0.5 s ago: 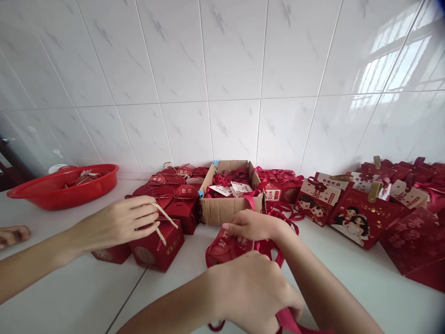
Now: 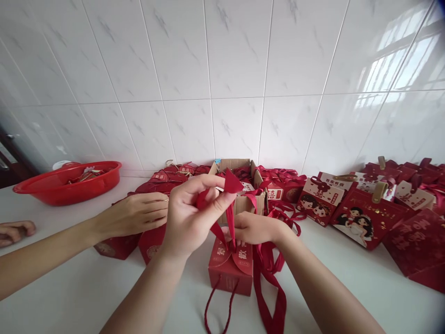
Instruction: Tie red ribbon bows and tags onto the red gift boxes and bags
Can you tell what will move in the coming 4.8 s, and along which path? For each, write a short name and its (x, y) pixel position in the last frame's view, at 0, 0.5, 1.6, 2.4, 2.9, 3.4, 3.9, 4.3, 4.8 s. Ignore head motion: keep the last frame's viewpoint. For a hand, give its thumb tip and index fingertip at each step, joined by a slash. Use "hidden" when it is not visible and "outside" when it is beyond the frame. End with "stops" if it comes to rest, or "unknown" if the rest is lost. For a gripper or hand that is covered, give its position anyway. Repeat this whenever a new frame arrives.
red gift box with red cord handle: (230, 261) (227, 278) (233, 274) (230, 268) (240, 260) stops
red satin ribbon: (229, 215) (226, 210) (234, 207) (211, 209) (216, 195) (217, 200) (218, 202) stops
left hand: (232, 194)/(232, 194) (222, 184)/(219, 184) unknown

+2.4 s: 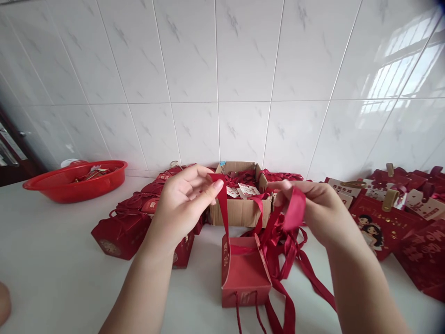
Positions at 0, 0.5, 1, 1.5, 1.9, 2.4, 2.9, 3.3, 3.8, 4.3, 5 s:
red gift box with red cord handle: (245, 273) (255, 266) (256, 266) (257, 268) (257, 268) (257, 268) (257, 268) (257, 268) (257, 268) (259, 266) (253, 263)
red satin ribbon: (224, 212) (228, 197) (229, 203) (230, 204) (233, 205) (232, 206) (233, 206) (232, 204) (233, 204) (230, 199) (229, 203)
left hand: (226, 184)/(219, 185) (223, 174)/(221, 180) (227, 176)/(221, 179) (232, 181)/(229, 181) (234, 183)/(237, 180) (232, 185)/(235, 176) (230, 183)/(234, 167) (229, 182)/(235, 167) (232, 186)/(236, 171) (226, 178)/(226, 165) (230, 180)/(232, 170)
right hand: (279, 185)/(276, 202) (304, 166)/(304, 175) (315, 161)/(302, 172) (306, 168)/(298, 173) (303, 169)/(301, 170) (301, 170)/(301, 175) (304, 171)/(302, 172) (303, 172)/(303, 172) (304, 171)/(303, 172) (312, 167)/(309, 170) (302, 168)/(302, 173)

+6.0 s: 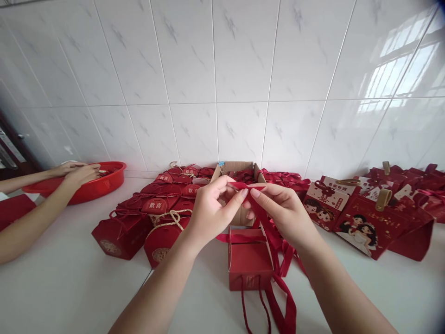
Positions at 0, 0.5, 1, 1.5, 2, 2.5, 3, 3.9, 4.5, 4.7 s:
red gift box with red cord handle: (250, 260) (250, 260) (250, 260) (250, 260) (250, 260) (249, 262) (250, 263) (262, 270) (265, 275) (266, 276)
red satin ribbon: (249, 197) (245, 209) (238, 205) (240, 202) (241, 195) (245, 234) (247, 243) (259, 249) stops
left hand: (249, 191)/(245, 195) (244, 204)/(246, 191) (239, 180)/(242, 185) (239, 185)/(238, 190) (240, 184)/(235, 173) (174, 229)/(188, 204) (190, 246)/(201, 250) (240, 244)/(237, 240) (240, 246)/(238, 254) (240, 246)/(236, 256)
right hand: (252, 192)/(241, 190) (256, 206)/(246, 207) (258, 214)/(243, 211) (263, 212)/(247, 212) (260, 203)/(244, 200) (306, 228)/(315, 237) (310, 233)/(303, 231) (273, 243)/(277, 245) (272, 247)/(272, 245) (271, 246)/(274, 247)

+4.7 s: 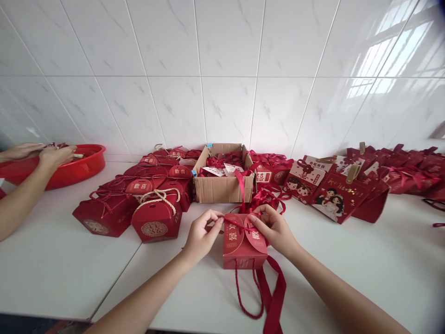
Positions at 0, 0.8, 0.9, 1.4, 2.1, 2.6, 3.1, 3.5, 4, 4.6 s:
red satin ribbon: (240, 223) (242, 225) (242, 225) (241, 230) (241, 231) (241, 232) (241, 232) (239, 229) stops
left hand: (222, 219)/(218, 227) (223, 221)/(212, 237) (225, 220)/(211, 237) (227, 231)/(208, 239) (226, 231)/(208, 238) (224, 233)/(208, 240) (223, 233)/(207, 240) (229, 229)/(215, 236) (234, 233)/(227, 221) (234, 233)/(228, 220)
right hand: (250, 217)/(254, 218) (257, 211)/(274, 227) (255, 215)/(274, 229) (253, 230)/(277, 235) (254, 231)/(277, 238) (258, 231)/(280, 237) (258, 231)/(281, 236) (253, 233)/(268, 230) (245, 247)/(240, 219) (245, 247)/(242, 219)

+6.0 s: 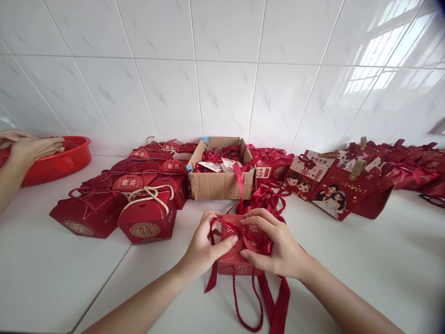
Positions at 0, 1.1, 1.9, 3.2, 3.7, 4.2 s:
red satin ribbon: (239, 232) (239, 231) (243, 232) (259, 218) (248, 218) (241, 221)
left hand: (235, 235)/(227, 220) (232, 231)/(216, 222) (231, 235)/(216, 228) (255, 204)/(262, 196) (241, 220)/(239, 222) (239, 225)/(235, 226)
right hand: (243, 256)/(239, 225) (262, 219)/(282, 229) (264, 229)/(265, 237) (242, 232)/(255, 245) (247, 225)/(249, 229) (245, 227)/(241, 223)

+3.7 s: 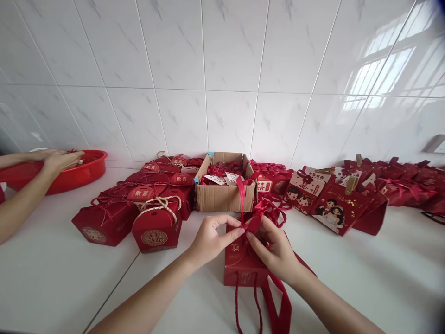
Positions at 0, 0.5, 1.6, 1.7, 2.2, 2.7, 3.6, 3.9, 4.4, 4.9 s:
red satin ribbon: (250, 226) (244, 230) (245, 241) (244, 241) (244, 241) (244, 243) (234, 252) stops
left hand: (244, 228)/(242, 231) (242, 233)/(239, 234) (242, 238)/(240, 242) (241, 239)/(240, 242) (241, 238)/(240, 239) (241, 236)/(244, 240) (231, 239)/(234, 236) (232, 239)/(233, 237) (237, 243)/(233, 240) (240, 234)/(229, 237)
right hand: (249, 233)/(251, 237) (247, 235)/(244, 232) (256, 226)/(251, 244) (257, 230)/(252, 235) (258, 238)/(250, 234) (253, 231)/(247, 216) (251, 250)/(232, 253) (251, 248)/(232, 253) (252, 247)/(231, 254) (253, 245)/(233, 255)

